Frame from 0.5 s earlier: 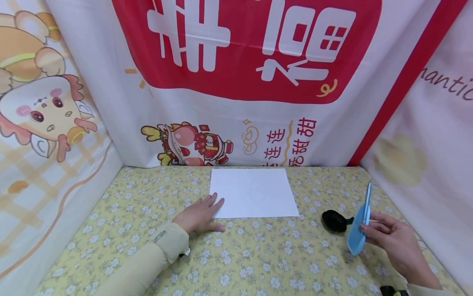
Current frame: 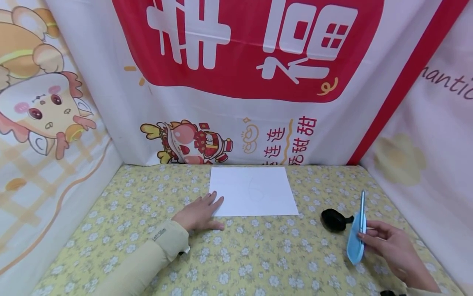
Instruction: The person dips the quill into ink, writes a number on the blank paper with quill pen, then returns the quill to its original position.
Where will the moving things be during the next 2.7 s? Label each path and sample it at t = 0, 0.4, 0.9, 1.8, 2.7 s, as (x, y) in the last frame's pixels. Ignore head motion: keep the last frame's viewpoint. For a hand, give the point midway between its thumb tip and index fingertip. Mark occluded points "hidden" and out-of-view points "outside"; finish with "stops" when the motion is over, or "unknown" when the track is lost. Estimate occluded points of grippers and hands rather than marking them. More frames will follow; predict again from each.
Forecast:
blue quill pen: (358, 231) (356, 237) (354, 245) (352, 247) (352, 250)
right hand: (351, 229) (351, 235) (350, 241) (347, 245) (347, 248)

